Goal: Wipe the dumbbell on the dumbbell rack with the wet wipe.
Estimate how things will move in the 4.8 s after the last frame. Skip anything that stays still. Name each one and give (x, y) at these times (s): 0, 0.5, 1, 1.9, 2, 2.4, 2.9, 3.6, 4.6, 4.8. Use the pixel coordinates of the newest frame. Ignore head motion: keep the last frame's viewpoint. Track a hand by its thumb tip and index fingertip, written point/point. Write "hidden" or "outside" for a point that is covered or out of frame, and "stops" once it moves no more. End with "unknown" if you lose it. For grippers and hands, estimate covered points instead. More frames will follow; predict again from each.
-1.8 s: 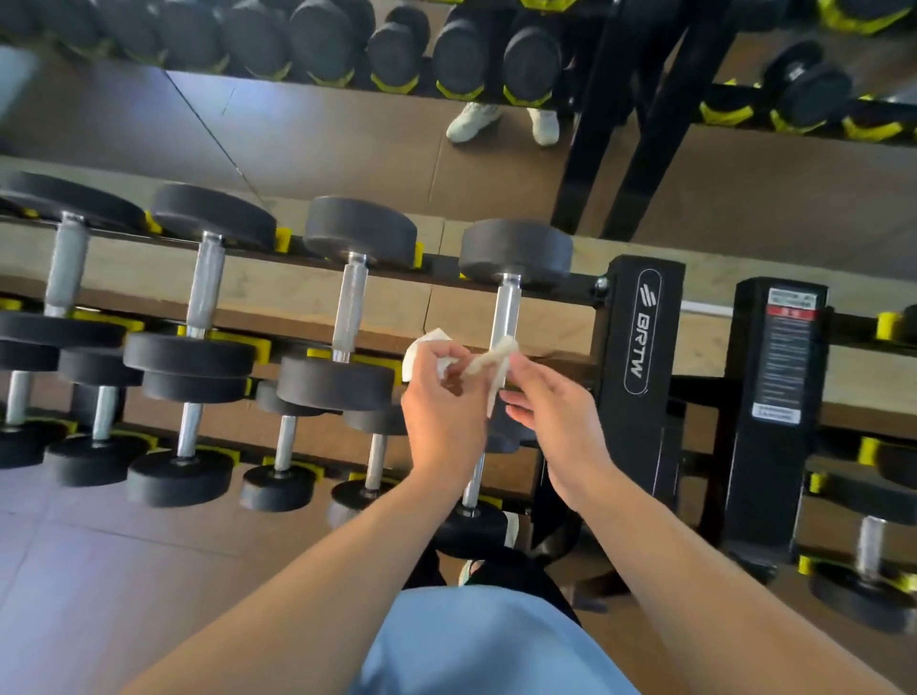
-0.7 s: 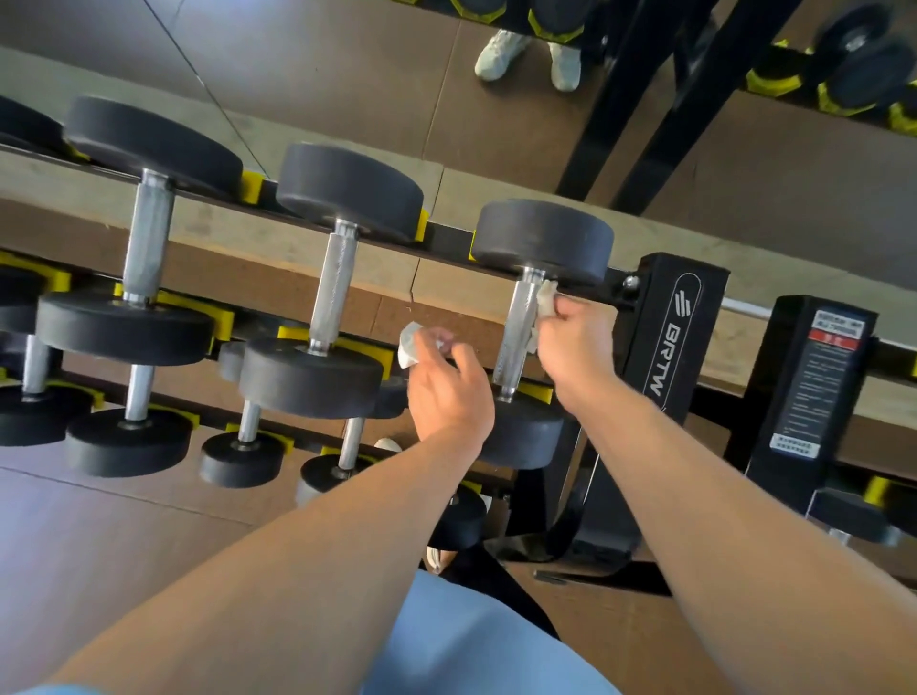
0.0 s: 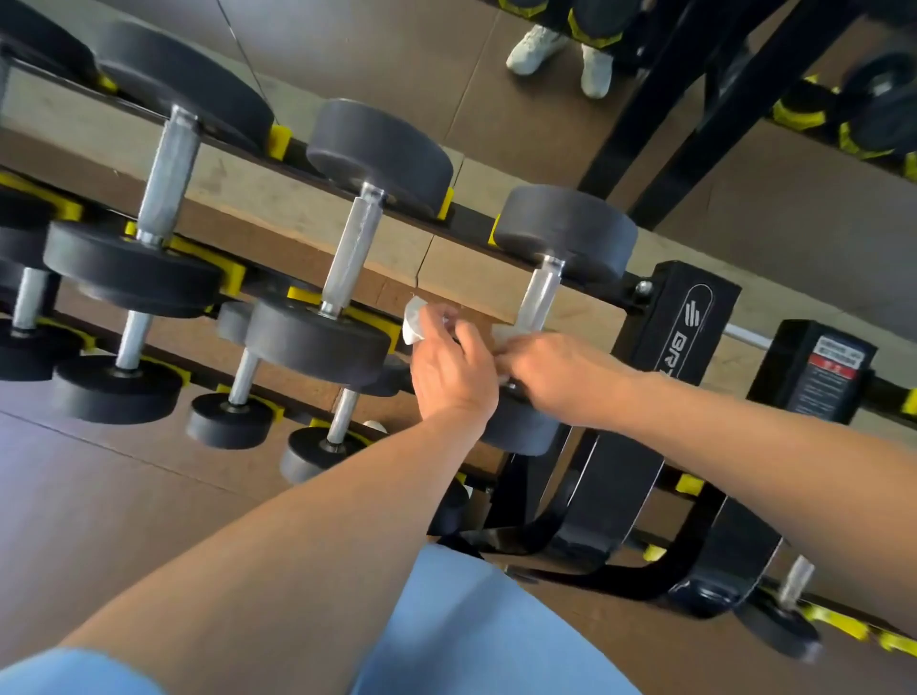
white wet wipe: (503, 338) (504, 348) (506, 339) (513, 303) (509, 321) (525, 286) (509, 316) (499, 350) (534, 365) (565, 326)
right hand: (513, 374)/(487, 374) (524, 359)/(491, 349) (528, 359)/(495, 345) (524, 333)/(513, 315) (518, 340)/(503, 334) (528, 322)/(513, 319) (523, 324)/(516, 327) (514, 349)/(499, 357) (543, 375)/(529, 373) (578, 320)/(572, 315)

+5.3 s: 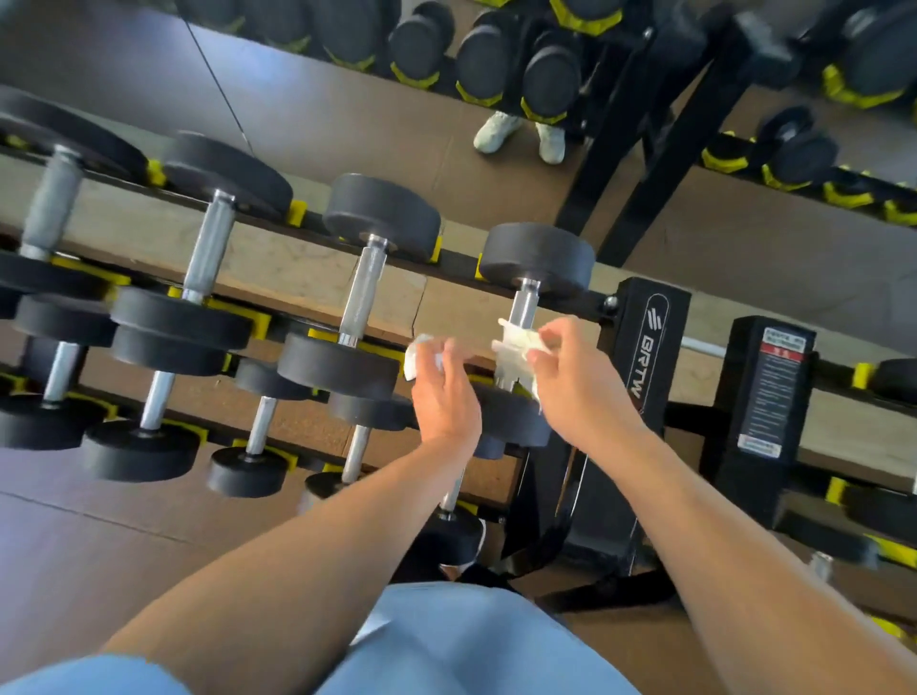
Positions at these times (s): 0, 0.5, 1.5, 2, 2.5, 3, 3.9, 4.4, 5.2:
white wet wipe: (517, 354) (355, 463) (253, 613) (402, 543) (437, 521) (492, 472) (448, 486) (484, 480) (459, 500)
crumpled white wipe: (418, 357) (374, 594) outside (336, 629) (389, 560) (373, 558) (387, 536) stops
left hand: (454, 341)/(454, 340) (383, 463)/(400, 458) (233, 625)/(249, 629) (359, 526)/(373, 540) (406, 495)/(415, 501) (418, 505)/(415, 501) (411, 488)/(420, 489) stops
right hand: (533, 349)/(533, 338) (462, 480)/(442, 485) (280, 615)/(281, 596) (440, 548)/(429, 535) (461, 523)/(452, 533) (478, 471)/(481, 466) (448, 482)/(455, 490) (488, 479)/(492, 476) (465, 496)/(457, 501)

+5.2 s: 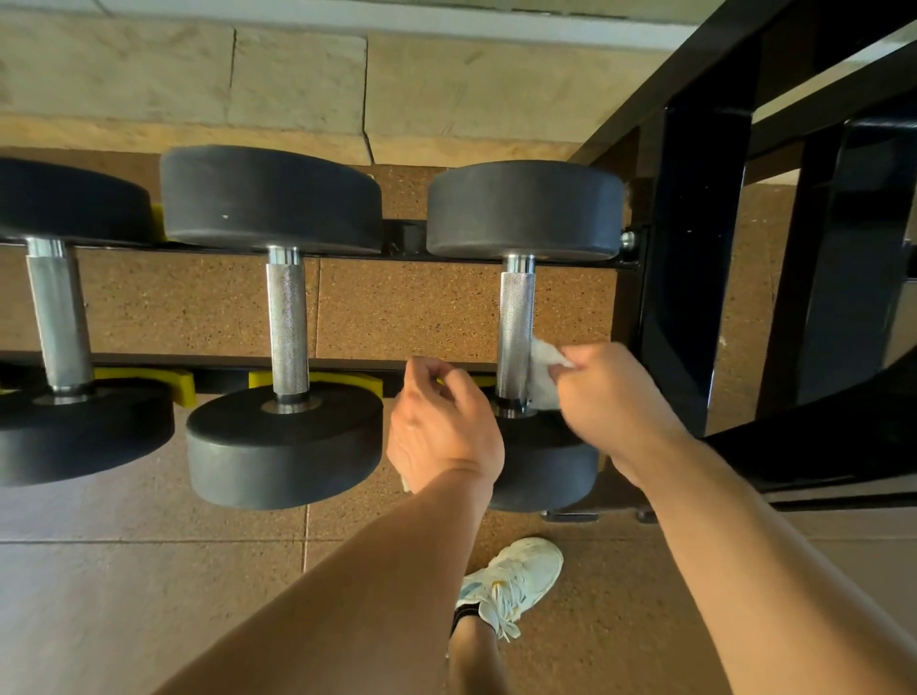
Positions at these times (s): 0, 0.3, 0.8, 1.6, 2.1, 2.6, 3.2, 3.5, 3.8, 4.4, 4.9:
white wet wipe: (545, 373) (537, 307) (524, 300) (480, 375) (487, 368) (475, 331) (477, 346) (482, 284) (491, 339) (537, 387) (532, 380)
left hand: (434, 375)/(451, 376) (434, 376)/(449, 375) (434, 375)/(449, 372) (424, 369)/(436, 371) (413, 379)/(425, 365) (418, 381)/(427, 364) (419, 380)/(429, 363) (419, 381)/(427, 362) (421, 384)/(429, 365) (423, 379)/(434, 367) (425, 376)/(437, 369)
right hand: (555, 360)/(541, 374) (548, 327)/(534, 308) (542, 316)/(532, 313) (503, 411)/(498, 420) (518, 403)/(493, 404) (494, 346)/(461, 351) (485, 365)/(487, 368) (496, 328)/(486, 325) (523, 341)/(502, 344) (552, 369)/(546, 368) (558, 377)/(547, 371)

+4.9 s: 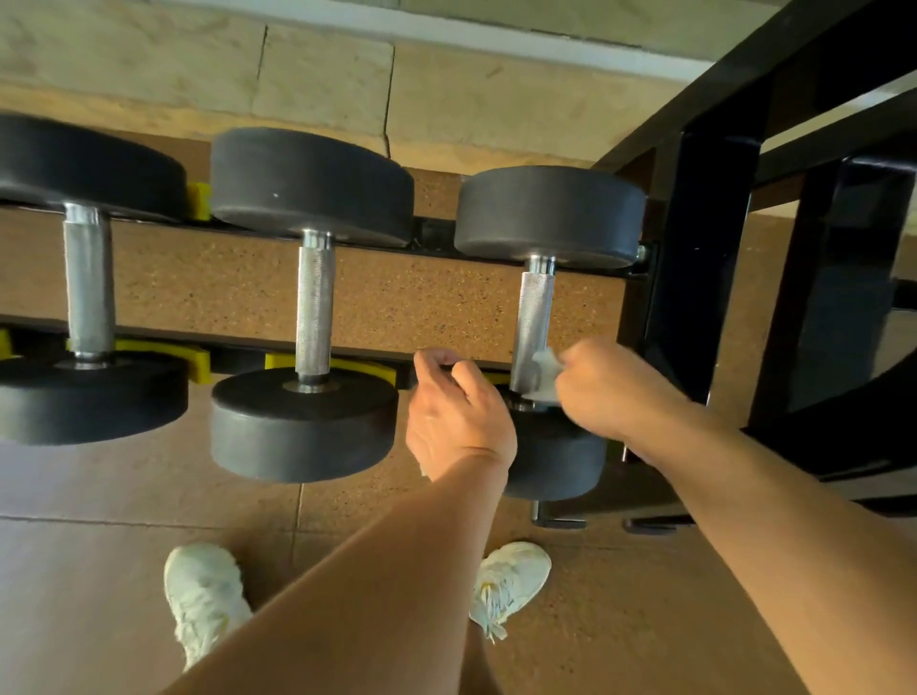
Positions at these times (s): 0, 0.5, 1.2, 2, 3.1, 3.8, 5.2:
white wet wipe: (545, 375) (366, 376) (285, 285) (292, 346) (351, 271) (325, 365) (68, 330)
crumpled white wipe: (424, 470) (186, 450) hidden hidden hidden hidden outside
left hand: (444, 365)/(454, 359) (218, 414)/(226, 405) (185, 359)/(210, 367) (187, 361)/(213, 371) (181, 356)/(197, 359) (186, 357)/(197, 359) outside
right hand: (571, 374)/(559, 369) (385, 363)/(366, 360) (299, 327)/(304, 325) (313, 365)/(285, 356) (357, 260)/(364, 250) (318, 378)/(338, 367) (85, 344)/(82, 352)

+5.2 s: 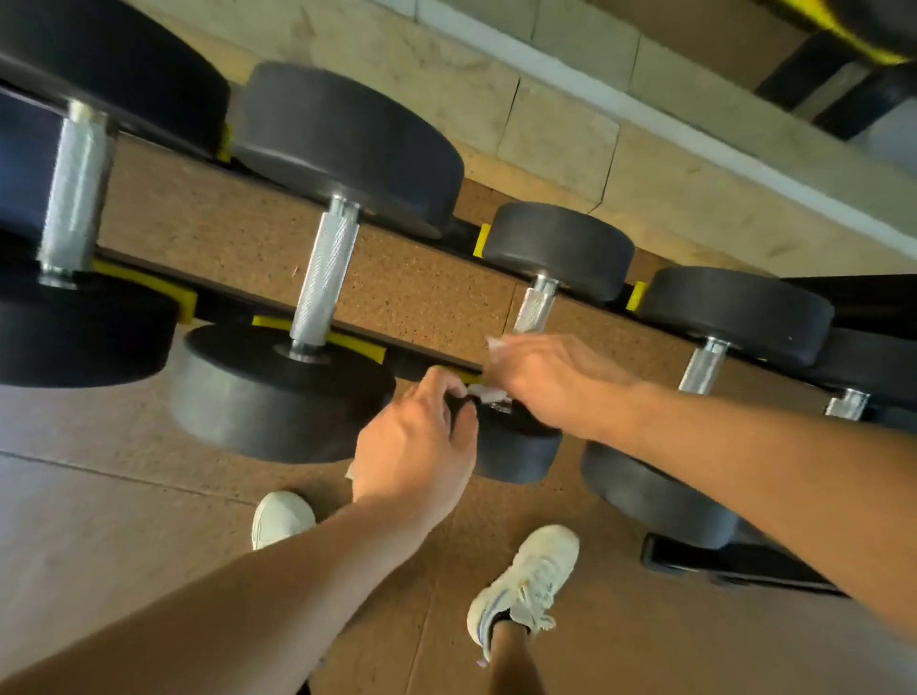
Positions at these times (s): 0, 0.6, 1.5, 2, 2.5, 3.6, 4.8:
white wet wipe: (491, 373) (502, 350) (515, 321) (555, 345) (519, 350) (567, 337) (530, 406)
crumpled white wipe: (352, 470) (419, 466) stops
left hand: (469, 395)/(467, 392) (440, 365)/(441, 362) stops
right hand: (515, 390)/(499, 393) (532, 377)/(508, 369) (547, 341)/(534, 321) (556, 332)/(546, 333) (526, 359)/(511, 337) (517, 347)/(528, 331) (561, 423)/(543, 428)

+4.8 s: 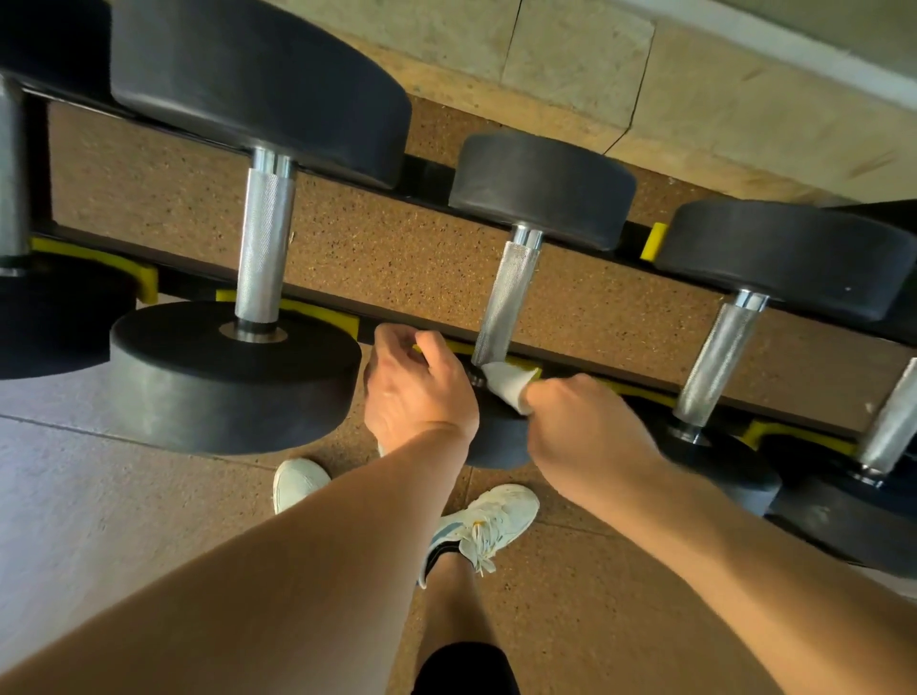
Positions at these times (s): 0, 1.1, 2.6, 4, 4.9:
white wet wipe: (510, 383) (489, 320) (590, 332) (248, 172) (237, 227)
crumpled white wipe: (383, 449) (389, 459) (386, 457) (56, 369) hidden
left hand: (409, 336)/(416, 338) (398, 345)/(403, 346) (404, 344)/(414, 342) (176, 249)/(182, 257) (186, 259)/(191, 263)
right hand: (545, 402)/(526, 407) (498, 329)/(482, 301) (585, 307)/(589, 314) (278, 180)/(266, 151) (275, 206)/(227, 229)

